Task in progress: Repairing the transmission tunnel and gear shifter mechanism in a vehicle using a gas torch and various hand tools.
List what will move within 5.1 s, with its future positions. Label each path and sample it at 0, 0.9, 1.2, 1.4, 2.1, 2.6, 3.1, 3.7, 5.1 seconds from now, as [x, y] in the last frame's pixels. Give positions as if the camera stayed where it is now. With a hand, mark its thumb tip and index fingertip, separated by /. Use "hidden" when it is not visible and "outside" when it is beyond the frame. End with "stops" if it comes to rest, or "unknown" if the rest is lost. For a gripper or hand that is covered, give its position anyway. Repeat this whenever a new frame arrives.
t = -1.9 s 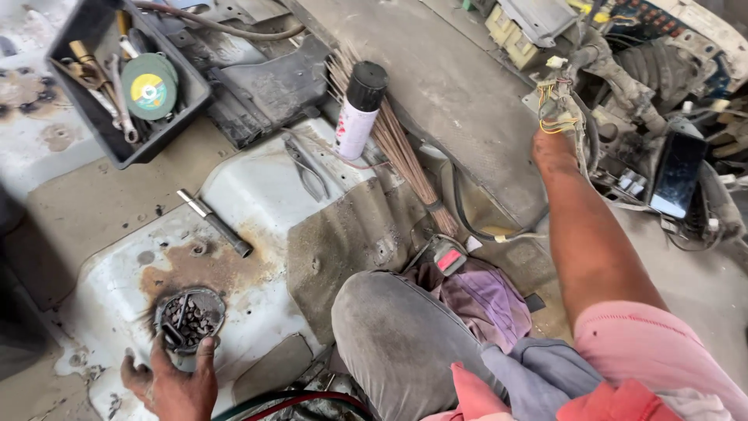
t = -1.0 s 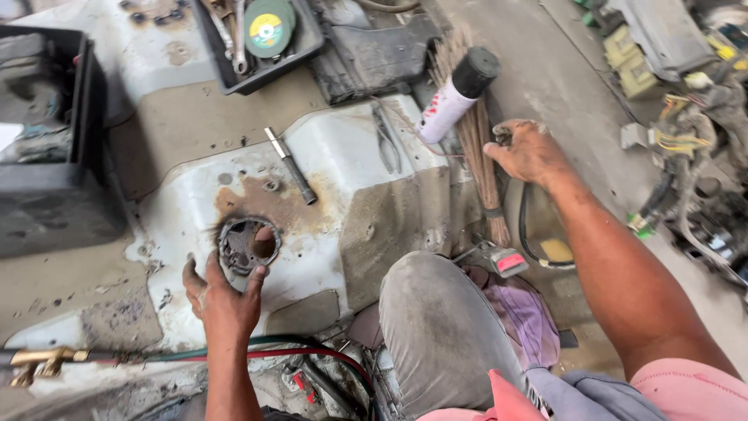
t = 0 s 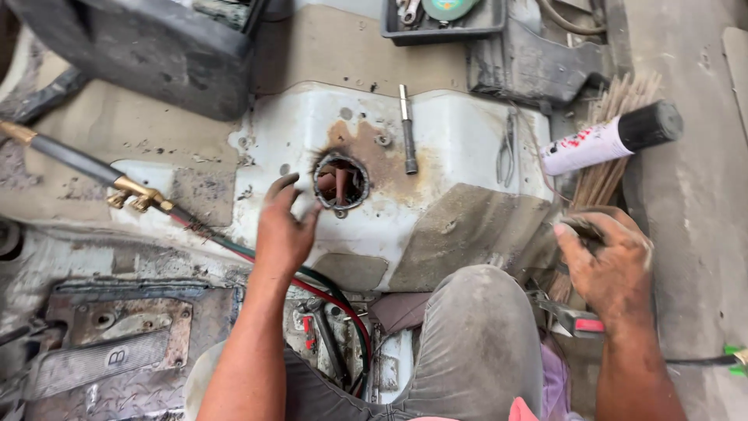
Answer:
small dark plastic tool tray with wrenches and green discs: [443, 9] [443, 9] [443, 9] outside outside outside outside outside hidden
left hand: [322, 205]/[303, 201] [329, 194]/[279, 172] [334, 200]/[283, 176] [342, 201]/[294, 176] [336, 203]/[291, 182] [341, 201]/[297, 179] [339, 196]/[295, 175] [337, 183]/[298, 165] [338, 187]/[307, 173]
right hand: [553, 232]/[565, 217] [436, 75]/[434, 82] [441, 38]/[431, 52] [439, 38]/[435, 41] outside outside outside [496, 178]/[503, 168] [745, 26]/[739, 28]

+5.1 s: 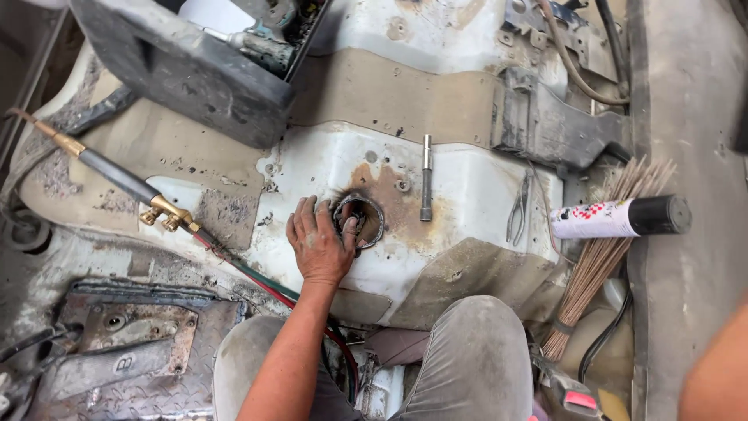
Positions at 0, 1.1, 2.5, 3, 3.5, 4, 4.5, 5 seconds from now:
left hand: [352, 221]/[324, 203] [350, 219]/[327, 200] [342, 207]/[315, 188] [345, 202]/[317, 184] [346, 199]/[316, 181] [345, 199]/[316, 181] [345, 196]/[314, 178] [350, 201]/[321, 182]
right hand: outside [384, 136]/[379, 144] [447, 173]/[455, 172] [441, 176]/[450, 170] [438, 172]/[442, 168] [420, 197]/[421, 193] [422, 193]/[426, 184] [428, 185]/[455, 185]

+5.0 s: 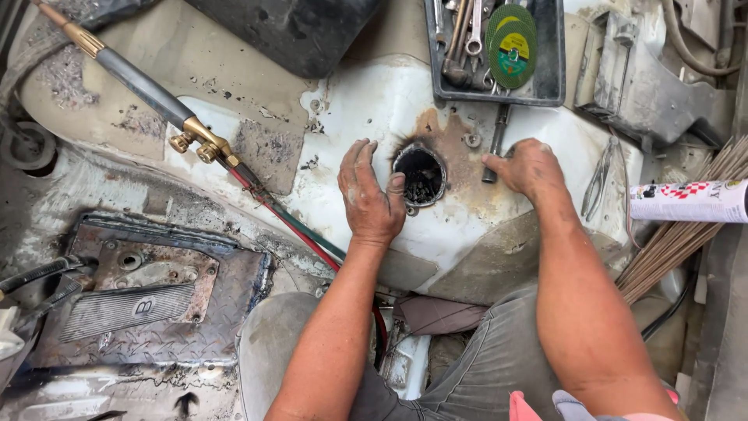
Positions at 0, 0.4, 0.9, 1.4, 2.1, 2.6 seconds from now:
metal socket wrench with dark end: [499, 133] [499, 133] [499, 133] [499, 133] [499, 133] [513, 117]
right hand: [481, 163]/[510, 167] [488, 165]/[517, 163] [500, 163]/[516, 152] [496, 163]/[517, 151] [496, 146]/[519, 133] [513, 128]/[518, 137]

